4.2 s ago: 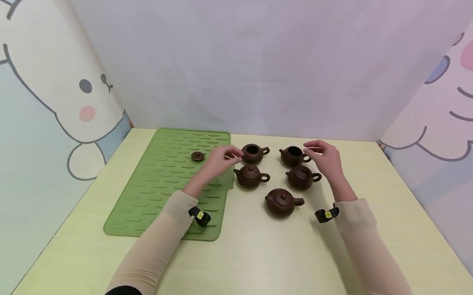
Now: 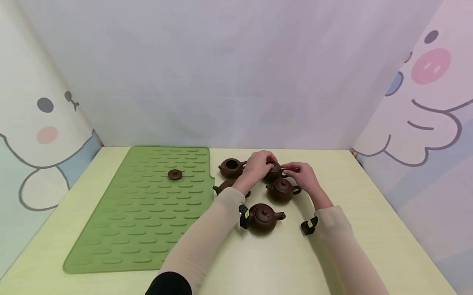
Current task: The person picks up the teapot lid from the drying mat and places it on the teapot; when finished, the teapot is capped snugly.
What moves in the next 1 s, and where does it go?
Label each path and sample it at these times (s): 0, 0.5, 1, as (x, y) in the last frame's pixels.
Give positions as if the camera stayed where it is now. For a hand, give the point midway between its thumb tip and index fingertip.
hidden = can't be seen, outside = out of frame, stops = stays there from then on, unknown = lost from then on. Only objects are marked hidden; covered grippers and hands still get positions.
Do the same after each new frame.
left hand: (277, 164) (276, 164) (264, 154)

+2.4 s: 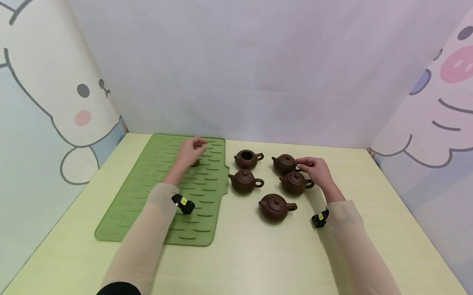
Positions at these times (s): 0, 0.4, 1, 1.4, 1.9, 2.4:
small brown clay teapot lid: (194, 162) (194, 162) (193, 161) (194, 160) (206, 152) (229, 149)
left hand: (206, 145) (189, 153) (190, 158) (192, 157) (203, 150) (229, 147)

